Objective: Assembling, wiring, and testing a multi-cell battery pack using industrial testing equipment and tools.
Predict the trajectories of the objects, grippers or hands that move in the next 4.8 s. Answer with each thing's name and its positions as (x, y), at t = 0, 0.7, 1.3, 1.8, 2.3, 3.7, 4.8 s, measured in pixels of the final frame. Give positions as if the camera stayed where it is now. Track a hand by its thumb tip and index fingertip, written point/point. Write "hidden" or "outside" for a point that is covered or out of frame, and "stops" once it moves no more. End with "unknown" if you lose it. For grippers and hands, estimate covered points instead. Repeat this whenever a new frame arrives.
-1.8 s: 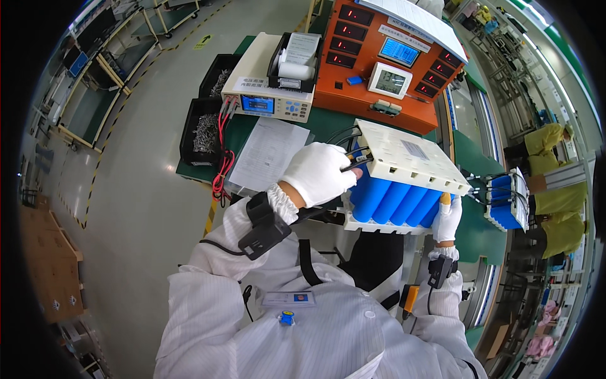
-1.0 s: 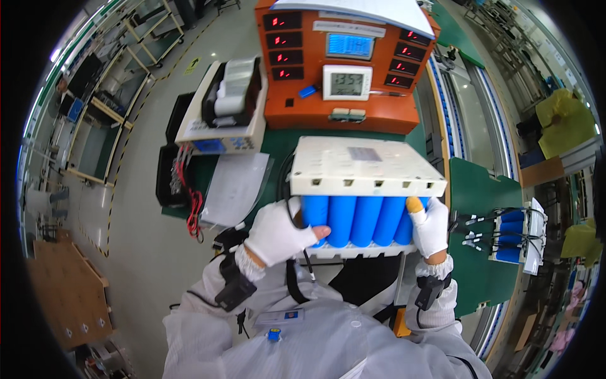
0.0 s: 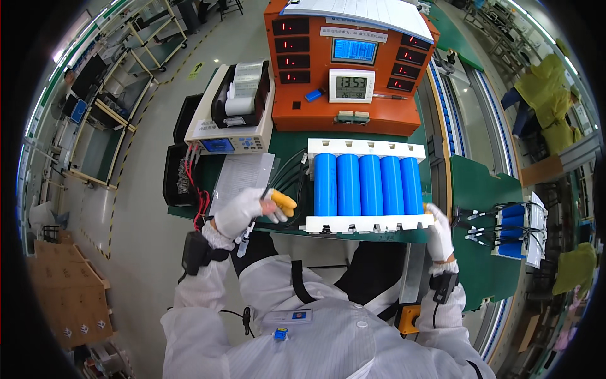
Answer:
battery pack with blue cells and white holders: (367, 186) (369, 167) (379, 180) stops
red test lead with alligator clip: (201, 210) (201, 210) (201, 210) (201, 210) (219, 213) (287, 278) (343, 204)
black test lead with alligator clip: hidden hidden hidden hidden (231, 225) (263, 280) (232, 243)
left hand: (277, 207)/(290, 206) (310, 172)/(307, 164) (322, 154)/(325, 163) (209, 178)/(235, 189) (230, 229)/(229, 228) (263, 253)/(275, 255) (239, 229)/(241, 231)
right hand: (427, 213)/(417, 206) (433, 170)/(419, 181) (439, 165)/(426, 177) (466, 199)/(451, 208) (418, 232)/(409, 249) (285, 273)/(293, 265) (363, 160)/(330, 165)

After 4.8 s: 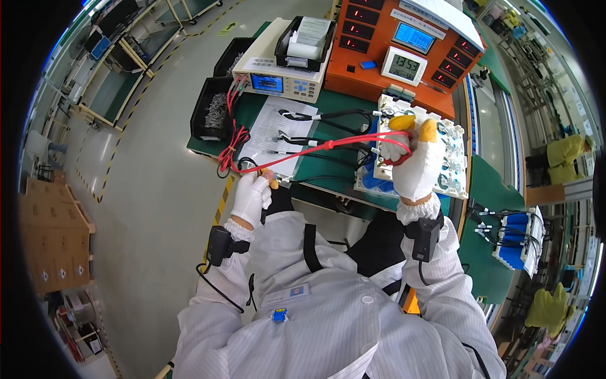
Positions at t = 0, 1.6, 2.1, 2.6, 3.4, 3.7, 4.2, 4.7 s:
black test lead with alligator clip: (262, 182) (275, 202) (284, 192) (283, 193) (279, 201) stops
left hand: (270, 171)/(269, 175) (277, 162)/(278, 169) (264, 158)/(270, 157) (255, 150)/(260, 150) (254, 150)/(261, 164) (253, 149)/(260, 166) (253, 151)/(260, 149) (252, 149)/(259, 149)
right hand: (424, 118)/(393, 117) (310, 196)/(311, 185) (298, 207)/(300, 198) (306, 212)/(307, 201) (307, 221)/(311, 210) (310, 225)/(311, 213) stops

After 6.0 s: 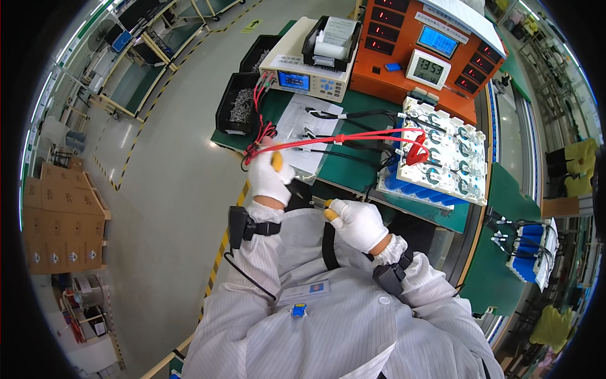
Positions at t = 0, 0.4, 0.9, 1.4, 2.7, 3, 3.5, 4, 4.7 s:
red test lead with alligator clip: (417, 151) (417, 151) (417, 151) (417, 151) (417, 151) (417, 151) (415, 151) (417, 150) (420, 124)
black test lead with alligator clip: (297, 191) (298, 175) (302, 180) (305, 183) (279, 156) (284, 146) (287, 175) (288, 178) (291, 181)
left hand: (263, 140)/(273, 148) (310, 173)/(310, 171) (313, 174)/(314, 173) (321, 180)/(321, 178) (292, 153)/(288, 144) (292, 152)/(287, 146) (296, 180)/(290, 173) (295, 184)/(292, 176) (297, 185)/(294, 179)
right hand: (328, 214)/(331, 208) (343, 195)/(344, 188) (344, 194)/(343, 188) (342, 198)/(343, 193) (335, 201)/(339, 192) (414, 172)/(454, 139) (412, 156)/(418, 134) (418, 153)/(423, 124) (410, 129)/(423, 107)

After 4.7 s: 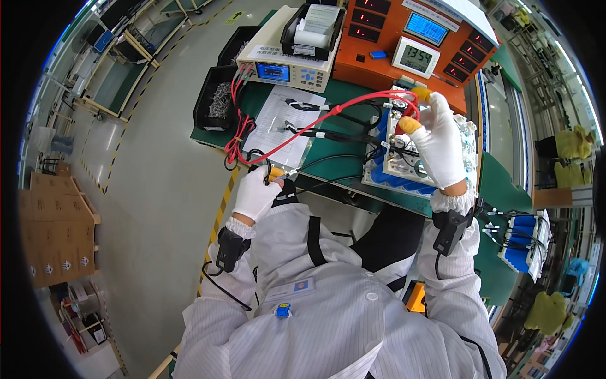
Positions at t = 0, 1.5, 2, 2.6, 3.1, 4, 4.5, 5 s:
black test lead with alligator clip: (275, 177) (289, 183) (293, 180) (287, 181) (285, 179) (288, 177) (294, 179) (291, 207)
left hand: (280, 180)/(277, 174) (278, 127)/(286, 127) (280, 135)/(290, 136) (260, 132)/(272, 137) (255, 131)/(265, 131) (305, 167)/(304, 168) (312, 174)/(313, 173) (306, 168)/(312, 174)
right hand: (397, 121)/(412, 98) (320, 195)/(319, 187) (318, 199)/(319, 194) (315, 201)/(320, 197) (315, 202)/(320, 199) (331, 187)/(334, 181) stops

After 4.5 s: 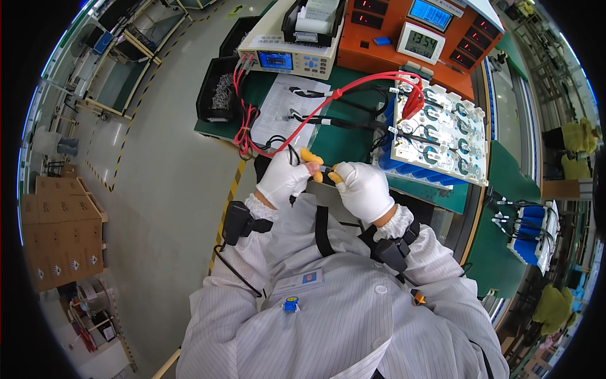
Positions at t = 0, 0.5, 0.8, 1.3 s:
black test lead with alligator clip: (300, 168) (297, 196) (297, 202) (296, 202)
left hand: (318, 162)/(319, 162) (312, 156)/(318, 162) (304, 159)/(318, 166) (306, 160)/(316, 164)

